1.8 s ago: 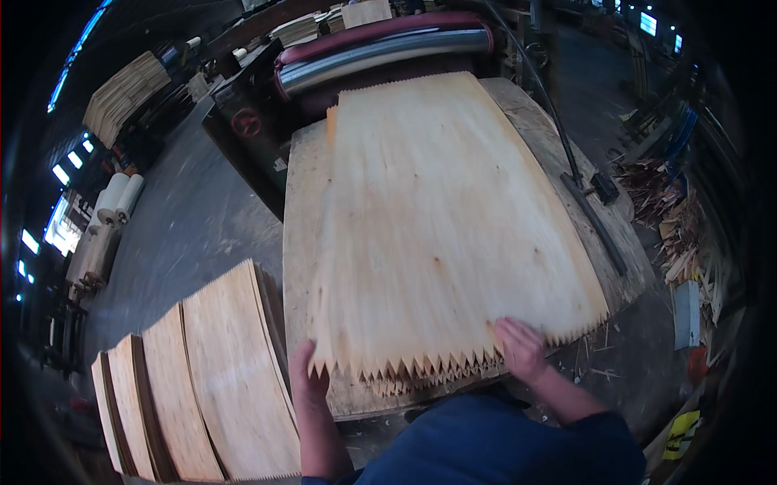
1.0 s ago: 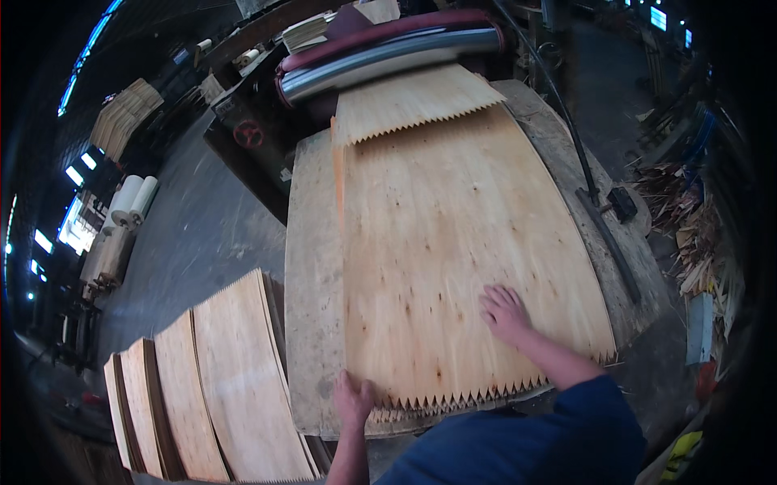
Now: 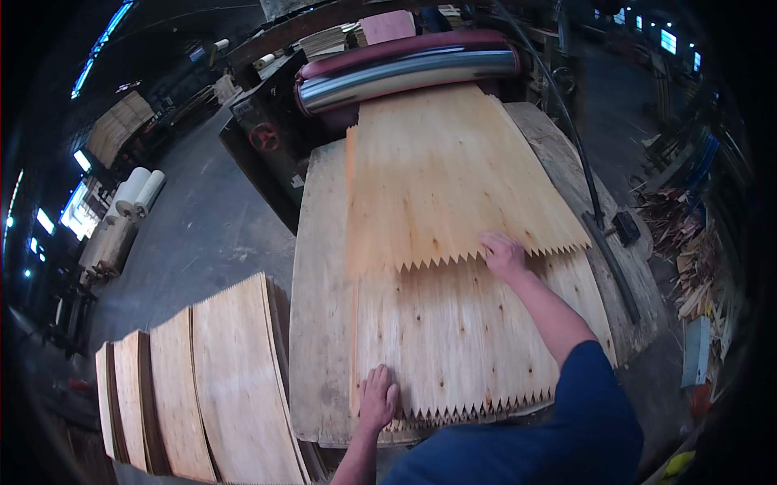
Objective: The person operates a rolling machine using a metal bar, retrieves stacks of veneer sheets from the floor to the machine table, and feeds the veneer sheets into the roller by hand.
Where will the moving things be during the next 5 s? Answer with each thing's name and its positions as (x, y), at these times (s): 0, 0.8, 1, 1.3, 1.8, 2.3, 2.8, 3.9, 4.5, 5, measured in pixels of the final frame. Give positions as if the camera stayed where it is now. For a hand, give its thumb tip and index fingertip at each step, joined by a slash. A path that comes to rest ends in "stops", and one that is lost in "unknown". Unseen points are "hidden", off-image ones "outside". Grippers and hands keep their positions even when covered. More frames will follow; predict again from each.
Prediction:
tan veneer sheet with small knots: (447, 170) (419, 108) (419, 108) hidden hidden hidden hidden hidden hidden hidden
whitish streaked veneer sheet: (474, 327) (461, 250) (457, 263) (454, 217) (449, 143) (449, 143) hidden hidden hidden hidden
smooth orange-tan veneer sheet: hidden hidden hidden (469, 383) (469, 383) (462, 263) (445, 263) (419, 109) hidden hidden
pinkish veneer sheet: hidden hidden hidden hidden hidden hidden hidden (445, 292) (441, 196) (433, 127)
left hand: (399, 388)/(388, 369) (366, 372)/(363, 366) (366, 394)/(374, 386) (350, 375)/(358, 368) (377, 392)/(350, 377) (377, 383)/(359, 368) (333, 381)/(344, 370) (370, 384)/(371, 382) (376, 381)/(376, 371) (365, 386)/(353, 378)
right hand: (487, 249)/(482, 240) (486, 404)/(495, 380) (498, 410)/(498, 391) (509, 335)/(506, 328) (473, 289)/(474, 274) (490, 396)/(498, 373) (494, 395)/(495, 379) (483, 410)/(486, 384) (492, 278)/(490, 268) (480, 340)/(480, 323)

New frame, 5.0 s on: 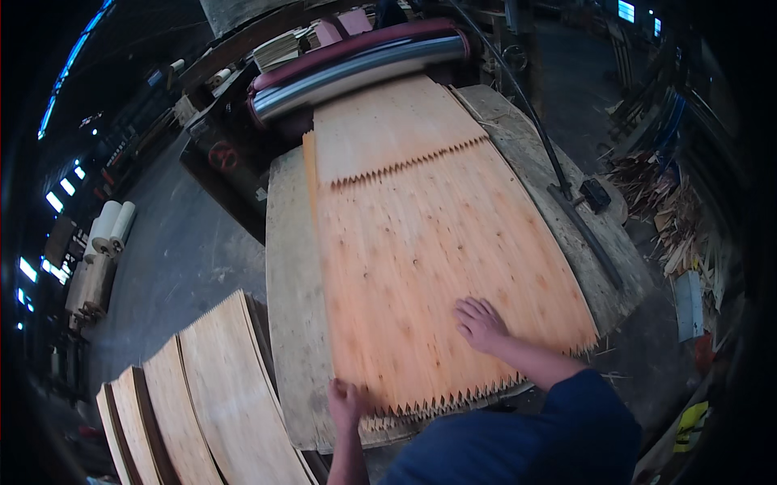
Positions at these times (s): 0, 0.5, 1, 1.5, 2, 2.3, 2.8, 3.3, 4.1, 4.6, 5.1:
salmon-orange veneer sheet: (437, 267) (421, 264) (406, 180) (324, 146) (324, 146) hidden hidden hidden hidden hidden hidden
pale veneer sheet with dark knots: hidden hidden (447, 333) (447, 333) (376, 290) (367, 255) (319, 157) (319, 157) hidden hidden hidden
plain cream veneer sheet: hidden hidden hidden hidden hidden (456, 384) (456, 384) (416, 257) (373, 195) (285, 163) (285, 163)
whitish veneer sheet: hidden hidden hidden hidden hidden hidden hidden hidden (452, 339) (452, 339) (402, 261)
left hand: (354, 386)/(341, 380) (347, 392)/(352, 390) (372, 387)/(359, 371) (353, 394)/(337, 383) (359, 388)/(368, 377) (331, 379)/(345, 375) (369, 393)/(344, 381) (351, 384)/(352, 379) (379, 387)/(371, 375) (372, 388)/(343, 382) (353, 379)/(348, 374)
right hand: (461, 327)/(458, 310) (480, 404)/(478, 376) (461, 256)/(452, 245) (466, 326)/(462, 308) (490, 391)/(491, 370) (485, 348)/(476, 341) (441, 264)/(439, 253) (471, 382)/(473, 356) (466, 270)/(459, 259) (456, 308)/(453, 290) (476, 386)/(478, 360)

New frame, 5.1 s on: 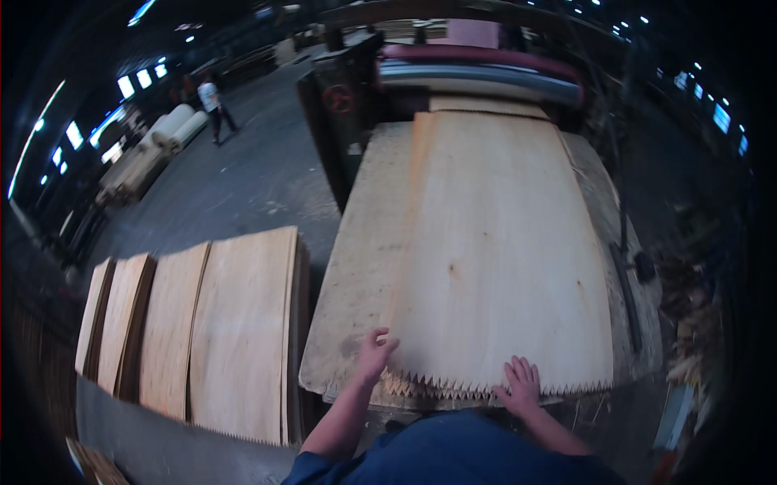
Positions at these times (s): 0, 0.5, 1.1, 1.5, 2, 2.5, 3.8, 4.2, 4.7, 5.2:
whitish veneer sheet: (500, 242) (510, 202) (511, 118) (511, 118) hidden hidden hidden hidden hidden hidden
speckled pink veneer sheet: hidden (488, 360) (488, 360) (501, 246) (507, 224) (500, 159) hidden hidden hidden hidden
cream veneer sheet with a few knots: hidden hidden hidden hidden (490, 372) (490, 372) (533, 162) (546, 120) (546, 120) hidden
left hand: (395, 341)/(389, 335) (379, 338)/(387, 337) (397, 366)/(375, 350) (400, 351)/(396, 349) (369, 334)/(376, 330) (402, 361)/(378, 343) (419, 364)/(405, 340) (399, 361)/(379, 342) (393, 349)/(394, 350) (390, 360)/(384, 369)
right hand: (497, 390)/(508, 366) (529, 329)/(525, 317) (507, 310)/(508, 295) (503, 387)/(511, 364) (533, 347)/(529, 336) (508, 273)/(511, 261) (523, 255)/(526, 244) (509, 332)/(513, 316) (492, 403)/(503, 376) (497, 397)/(503, 371)

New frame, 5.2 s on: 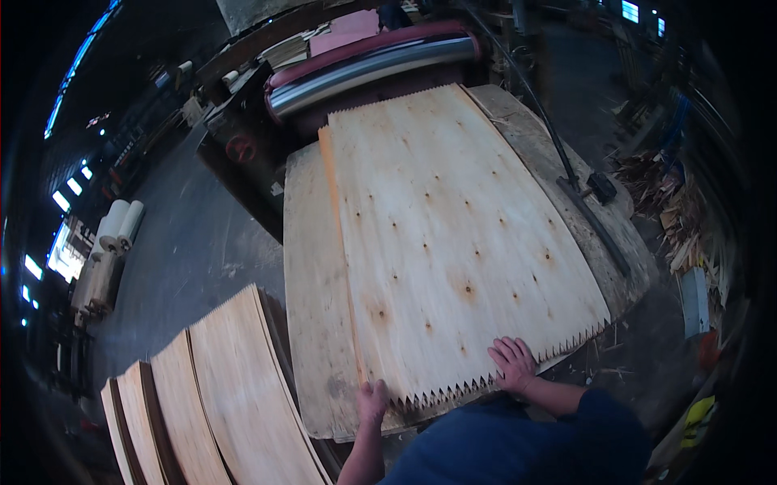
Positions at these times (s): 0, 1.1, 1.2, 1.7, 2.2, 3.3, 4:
bundle of veneer sheets: (245, 390) (245, 390) (245, 390) (245, 390) (245, 390) (275, 420) (261, 418)
left hand: (380, 382)/(379, 391) (379, 461)/(380, 460) (383, 475)/(383, 474) outside outside outside outside
right hand: (497, 376)/(492, 351) (499, 362)/(492, 338) (500, 360)/(493, 337) (512, 343)/(516, 324) (435, 476)/(436, 471) outside outside

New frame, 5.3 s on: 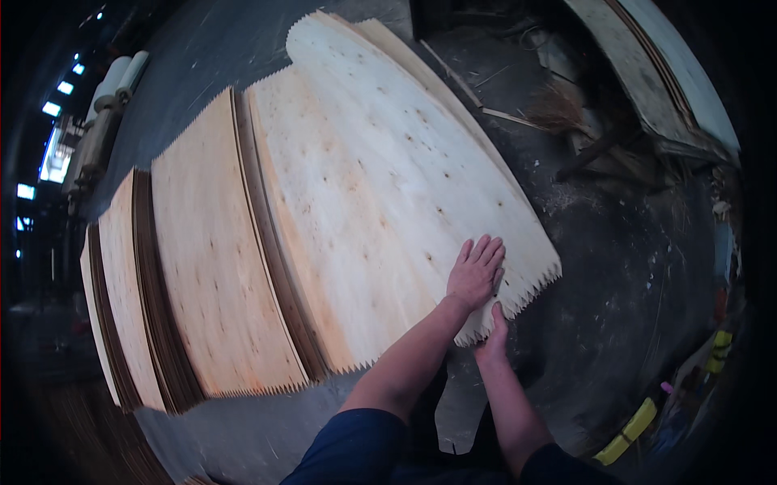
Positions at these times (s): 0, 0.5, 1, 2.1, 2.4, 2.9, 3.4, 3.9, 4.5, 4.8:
bundle of veneer sheets: (419, 182) (438, 249) (600, 427) (686, 149) (717, 115) hidden hidden hidden hidden hidden
split beige veneer sheet: hidden hidden hidden hidden hidden hidden hidden (685, 44) (677, 30) (680, 37)
left hand: (503, 268)/(506, 242) (499, 370)/(502, 345) (481, 395)/(499, 381) unknown
right hand: (498, 304)/(483, 296) (489, 395)/(475, 382) outside (723, 353)/(718, 343) unknown

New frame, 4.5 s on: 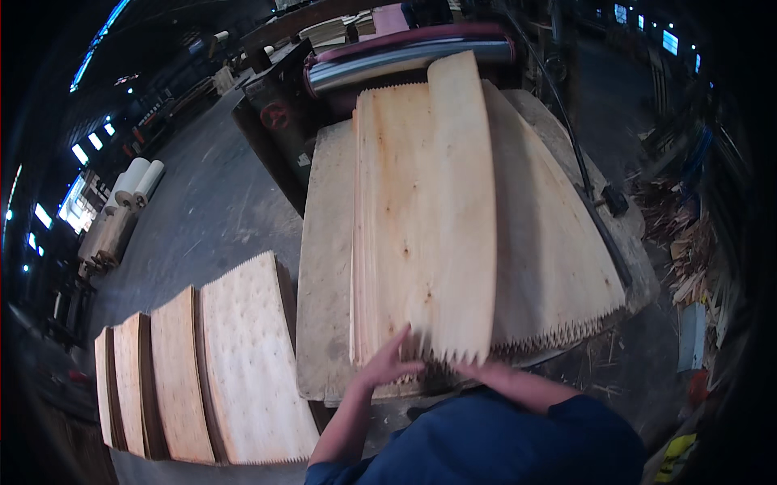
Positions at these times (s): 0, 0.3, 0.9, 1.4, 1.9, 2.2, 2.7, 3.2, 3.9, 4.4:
split beige veneer sheet: (459, 206) (470, 209) (456, 179) (446, 114) (446, 114) hidden hidden hidden hidden hidden
knotty veneer sheet with amber streaks: hidden hidden (481, 316) (481, 316) (477, 208) (461, 206) (454, 130) (438, 88) hidden hidden
whitish knotty veneer sheet: hidden hidden hidden hidden hidden hidden (467, 278) (467, 278) (455, 169) (437, 116)
left hand: (421, 354)/(405, 320) (419, 353)/(406, 354) (423, 313)/(415, 303) (385, 343)/(362, 328) (394, 327)/(397, 327) (348, 335)/(358, 331) (406, 337)/(388, 318) (378, 334)/(367, 322) (368, 310)/(379, 307) (386, 346)/(363, 331)
right hand: (445, 350)/(437, 334) (459, 365)/(453, 334) (504, 274)/(502, 262) (472, 212)/(471, 207) (495, 355)/(502, 323) (516, 354)/(509, 332) (482, 194)/(477, 182) (501, 314)/(504, 292) (507, 248)/(501, 241) (474, 239)/(472, 227)

